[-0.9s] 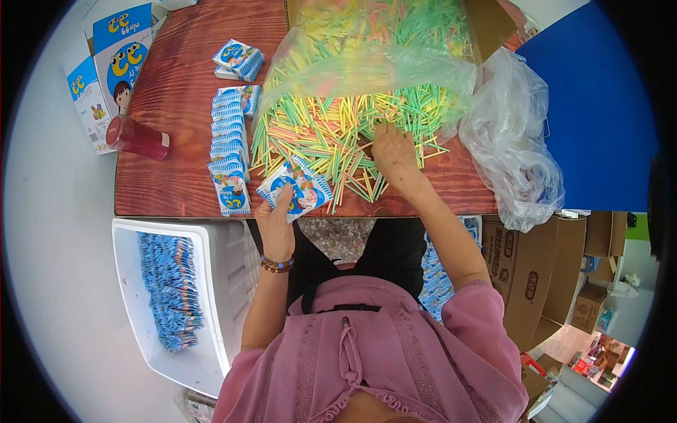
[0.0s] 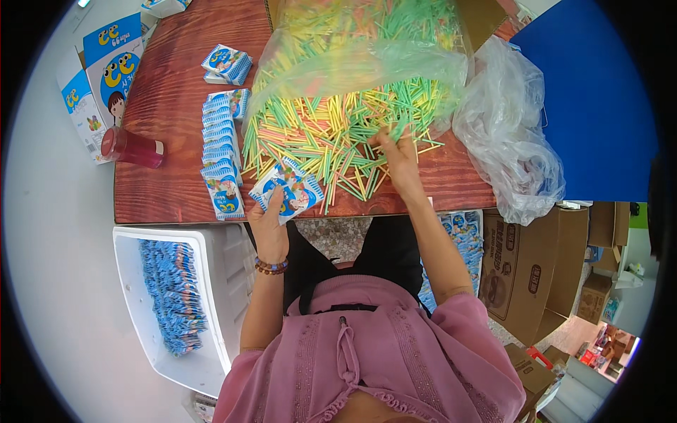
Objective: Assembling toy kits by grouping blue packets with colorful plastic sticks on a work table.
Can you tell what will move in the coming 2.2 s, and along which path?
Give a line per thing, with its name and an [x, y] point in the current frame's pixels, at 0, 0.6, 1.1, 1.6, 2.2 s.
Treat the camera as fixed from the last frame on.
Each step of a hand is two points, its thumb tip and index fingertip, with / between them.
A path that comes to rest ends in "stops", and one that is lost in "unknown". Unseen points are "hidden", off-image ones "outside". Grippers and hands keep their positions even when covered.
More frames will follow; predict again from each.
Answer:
blue printed packet: [294, 191] [292, 191] [293, 188] [333, 172] [331, 167]
small bunch of green and yellow sticks: [392, 134] [380, 147] [399, 137] [375, 144] [364, 150]
left hand: [277, 192]/[279, 183] [273, 192]/[277, 184] [273, 187]/[279, 179] [313, 163]/[320, 157] [310, 160]/[315, 151]
right hand: [386, 132]/[384, 130] [372, 145]/[371, 141] [387, 133]/[385, 130] [391, 137]/[382, 126] [372, 146]/[366, 146]

